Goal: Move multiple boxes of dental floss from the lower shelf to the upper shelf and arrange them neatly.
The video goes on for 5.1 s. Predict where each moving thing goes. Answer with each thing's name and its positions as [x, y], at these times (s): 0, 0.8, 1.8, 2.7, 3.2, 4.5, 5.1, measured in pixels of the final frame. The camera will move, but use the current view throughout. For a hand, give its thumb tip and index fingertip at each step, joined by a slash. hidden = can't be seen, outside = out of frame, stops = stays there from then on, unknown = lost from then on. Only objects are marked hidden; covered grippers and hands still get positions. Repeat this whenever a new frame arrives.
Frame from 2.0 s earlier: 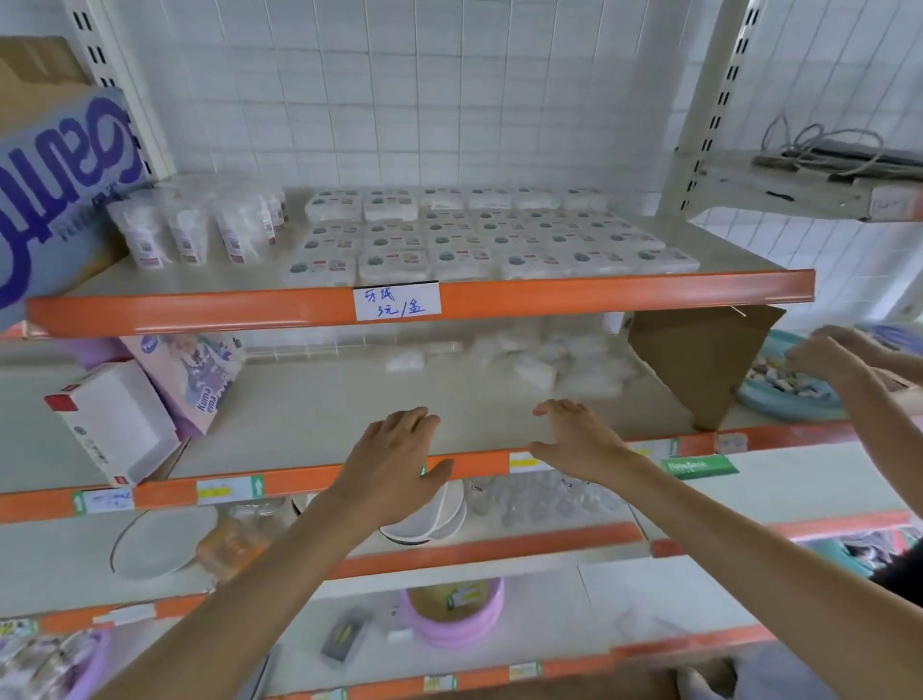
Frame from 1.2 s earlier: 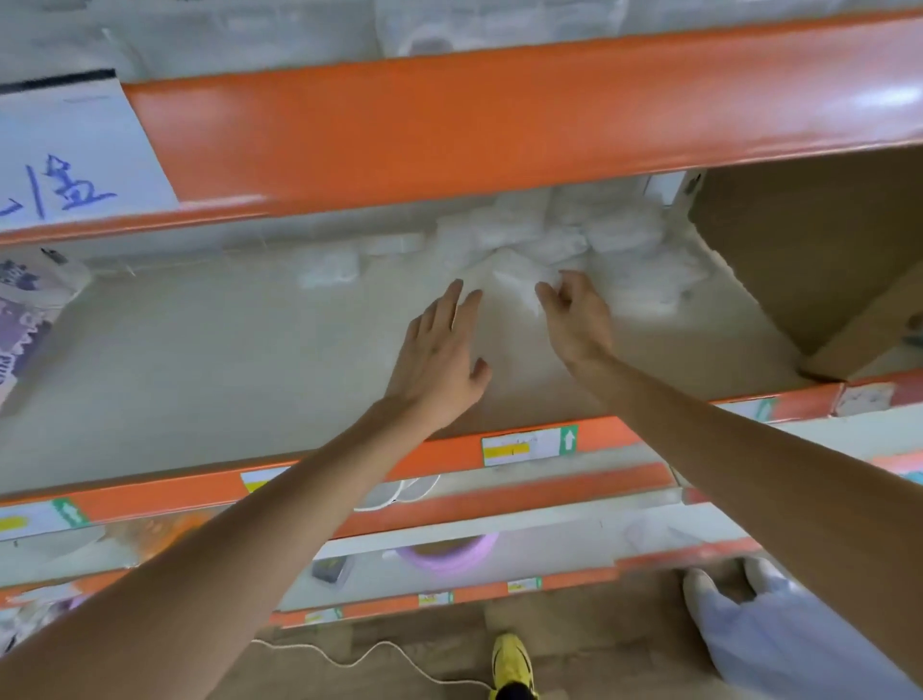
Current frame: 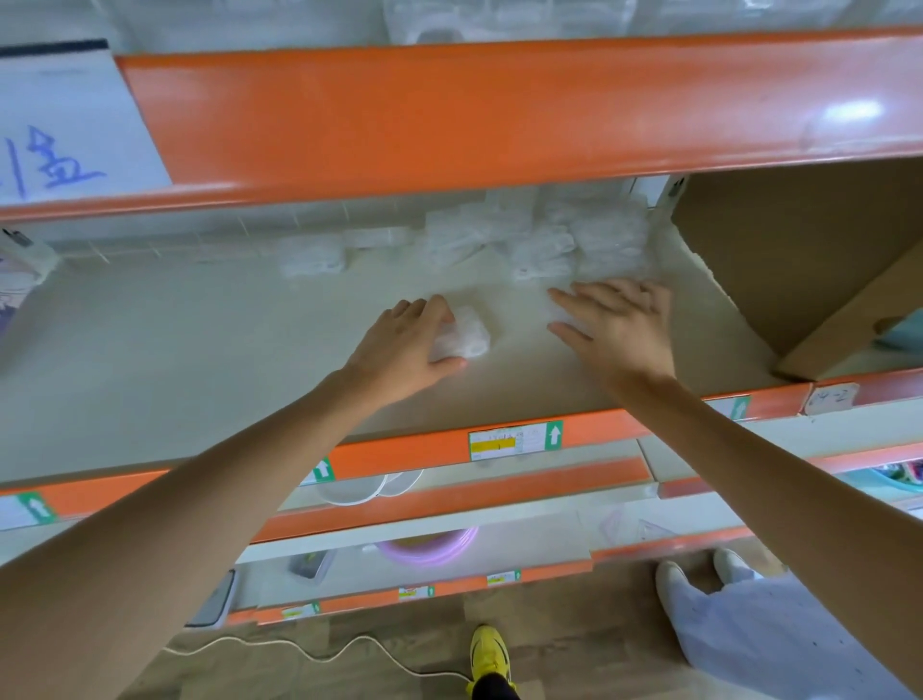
clear plastic dental floss box: [461, 333] [364, 390] hidden outside outside outside outside
clear plastic dental floss box: [584, 313] [465, 371] [280, 416] outside stops
left hand: [461, 361]/[444, 322] [360, 420]/[352, 355] unknown
right hand: [560, 324]/[562, 298] [458, 403]/[455, 335] [173, 628]/[176, 310] outside outside outside outside

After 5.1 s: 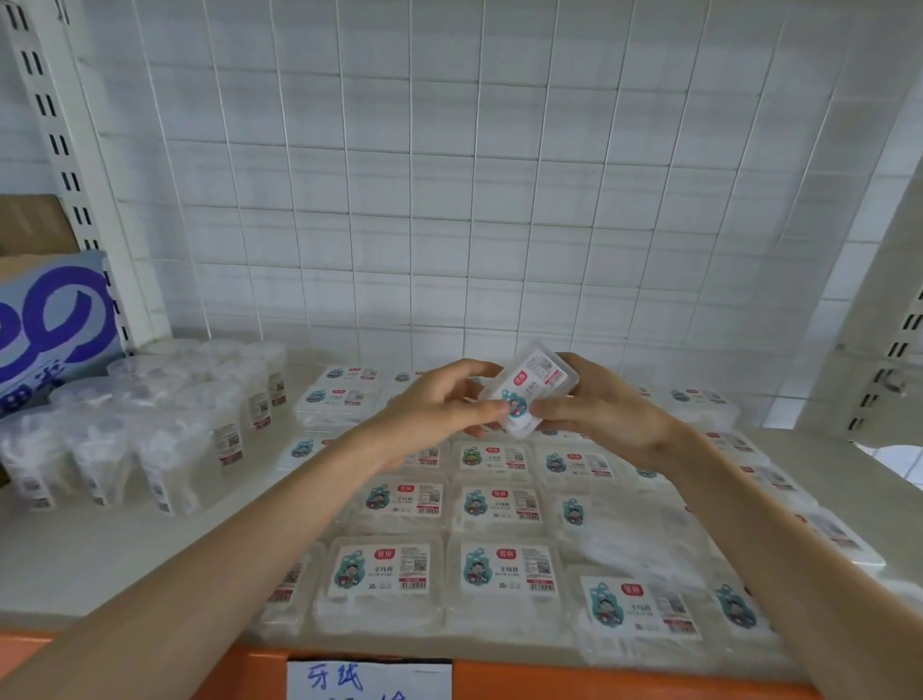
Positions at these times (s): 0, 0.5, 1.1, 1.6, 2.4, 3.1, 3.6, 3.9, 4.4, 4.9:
clear plastic dental floss box: [528, 388] [512, 397] [489, 415] [489, 412] [498, 415] stops
clear plastic dental floss box: [639, 530] [639, 530] [639, 530] [639, 530] [639, 530] [616, 484] [516, 392] [509, 368] [504, 368] [511, 386]
left hand: [507, 407]/[507, 372] [485, 380]/[496, 380] [446, 397]/[446, 391] [464, 400]/[446, 397] [577, 503]/[571, 452] [579, 508]/[589, 439] [496, 421]/[492, 350] [458, 342]/[464, 345] [474, 358]/[477, 340] [473, 370]/[484, 334]
right hand: [531, 412]/[523, 378] [525, 425]/[531, 380] [529, 429]/[512, 415] [524, 422]/[511, 410] [555, 405]/[553, 409] [552, 412]/[553, 413] [542, 378]/[538, 379] [542, 376]/[546, 347] [533, 380]/[534, 365] [537, 378]/[528, 375]

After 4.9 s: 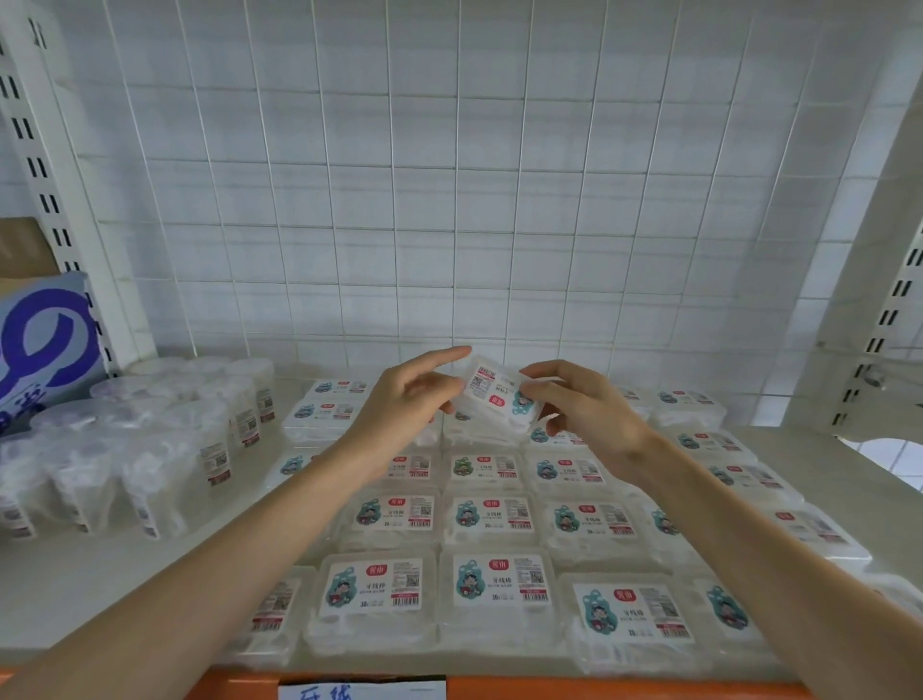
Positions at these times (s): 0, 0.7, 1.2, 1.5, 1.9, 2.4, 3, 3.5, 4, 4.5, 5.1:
clear plastic dental floss box: [499, 394] [487, 396] [475, 416] [509, 383] [538, 388] [555, 425] stops
left hand: [461, 380]/[470, 344] [465, 382]/[475, 363] [453, 375]/[475, 384] [467, 386]/[463, 374] [485, 439]/[489, 410] [484, 442]/[489, 408] [485, 446]/[488, 409] [496, 431]/[480, 382] [516, 584]/[448, 459] outside outside
right hand: [525, 385]/[516, 383] [497, 419]/[515, 357] [496, 441]/[499, 392] [522, 403]/[534, 366] [547, 401]/[556, 368] [572, 439]/[573, 408] [565, 438]/[567, 406] [546, 427]/[548, 390] [549, 505]/[556, 428] outside outside

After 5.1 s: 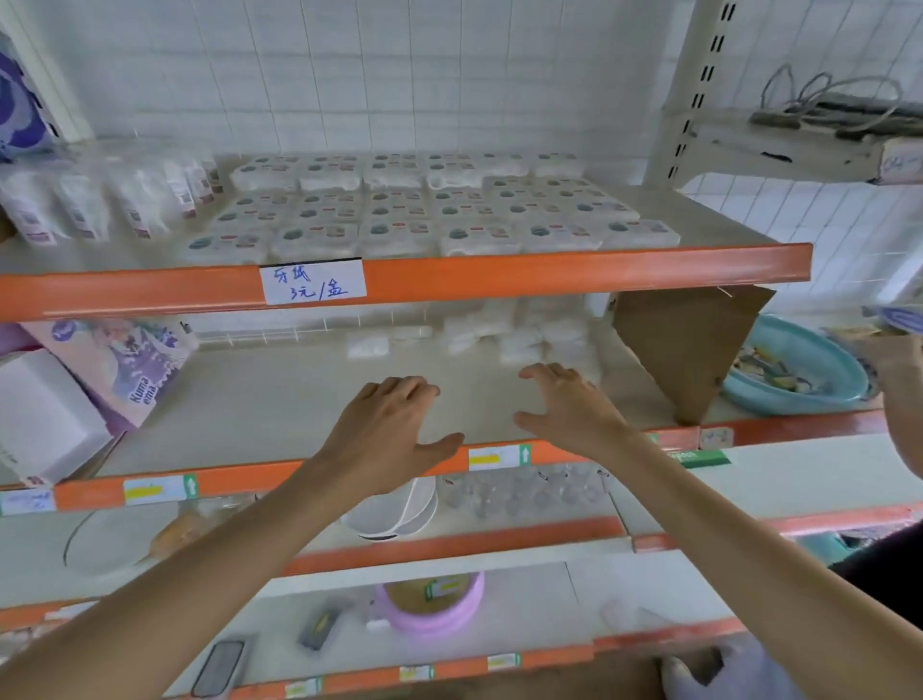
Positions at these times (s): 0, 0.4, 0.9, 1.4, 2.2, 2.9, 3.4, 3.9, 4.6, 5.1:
clear plastic dental floss box: [580, 369] [580, 369] [579, 362] [583, 366] [529, 387] [489, 391] [444, 397] [448, 180] [496, 89] [452, 80]
clear plastic dental floss box: hidden [573, 351] [573, 351] [570, 339] [449, 399] [406, 401] [349, 403] [345, 211] [419, 197] [413, 200]
left hand: [463, 435]/[439, 388] [521, 418]/[502, 386] [557, 343]/[555, 312] [562, 351]/[554, 327] [449, 416]/[439, 390] [411, 423]/[404, 382] [362, 436]/[360, 382] [363, 240]/[365, 186] [438, 208]/[432, 174] [438, 105]/[436, 121]
right hand: [516, 413]/[521, 371] [564, 396]/[575, 362] [570, 383]/[575, 360] [567, 385]/[580, 370] [518, 405]/[528, 379] [483, 419]/[490, 385] [458, 422]/[457, 375] [459, 252]/[460, 204] [476, 146]/[478, 117] [437, 142]/[440, 105]

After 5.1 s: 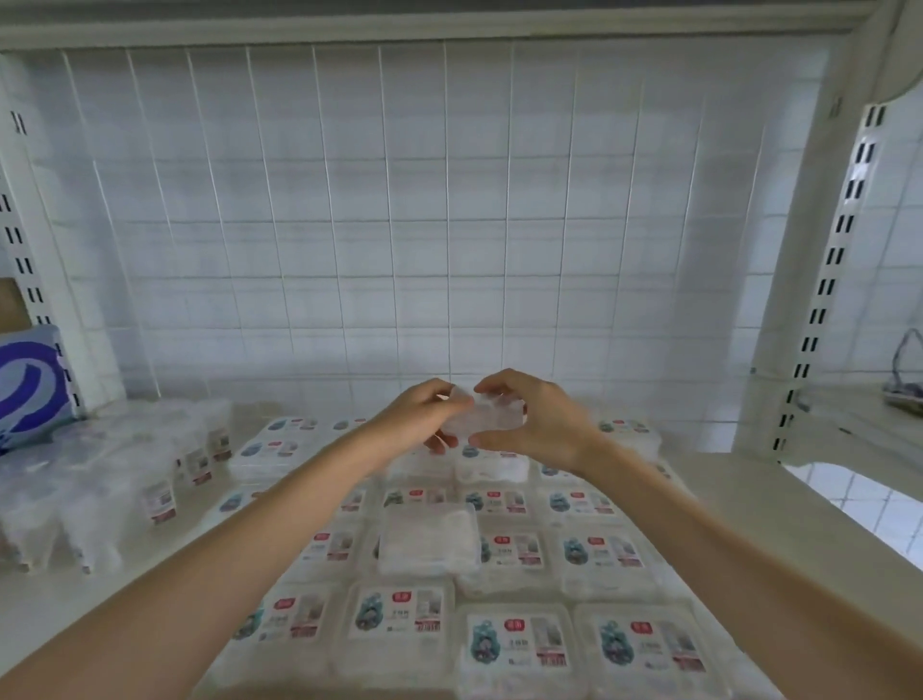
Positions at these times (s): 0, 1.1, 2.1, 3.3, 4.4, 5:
clear plastic dental floss box: [485, 416] [465, 406] [474, 424] [501, 381] [561, 463] [534, 466]
left hand: [474, 395]/[471, 404] [424, 368]/[440, 394] [460, 402]/[466, 388] [459, 404]/[471, 409] [483, 459]/[491, 449] [443, 439]/[441, 430]
right hand: [470, 440]/[477, 389] [499, 411]/[494, 384] [500, 414]/[487, 397] [494, 400]/[512, 359] [553, 475]/[563, 442] [448, 556]/[444, 484]

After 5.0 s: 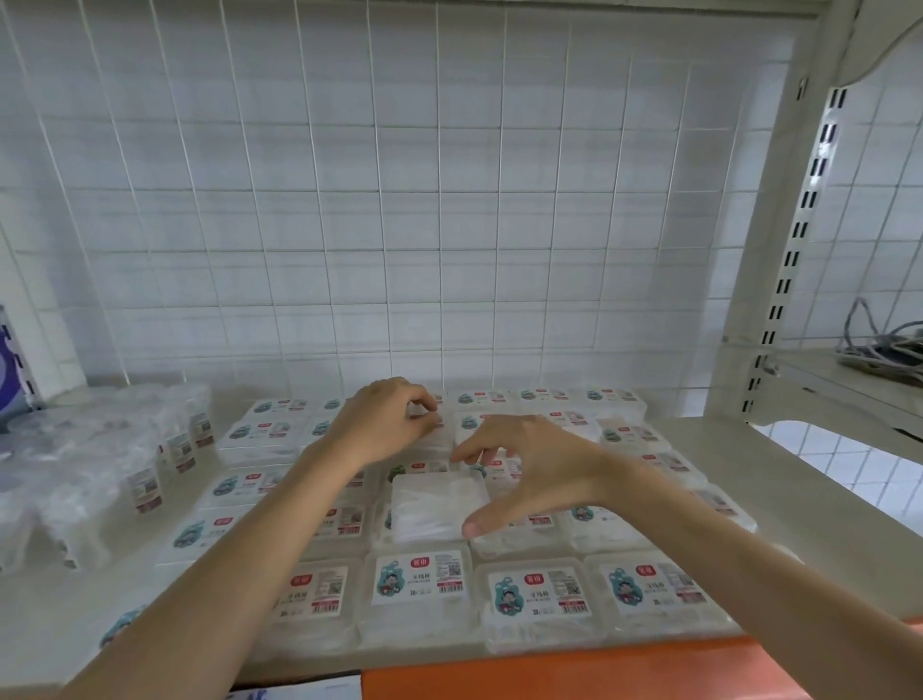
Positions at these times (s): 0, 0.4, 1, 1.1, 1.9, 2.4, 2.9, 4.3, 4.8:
clear plastic dental floss box: [438, 505] [468, 451] [484, 389] [484, 386] [483, 378] [494, 388] [496, 389] [600, 379] [638, 424]
left hand: [441, 414]/[437, 405] [436, 395]/[437, 388] [462, 382]/[458, 359] [464, 382]/[460, 360] [450, 355]/[453, 372] [464, 386]/[464, 359] [470, 371]/[468, 360] [546, 426]/[536, 395] [587, 458]/[572, 412]
right hand: [464, 522]/[449, 455] [487, 476]/[482, 425] [494, 413]/[505, 361] [508, 385]/[513, 359] [519, 396]/[519, 365] [523, 375]/[519, 351] [515, 396]/[513, 361] [598, 400]/[606, 361] [636, 443]/[642, 407]

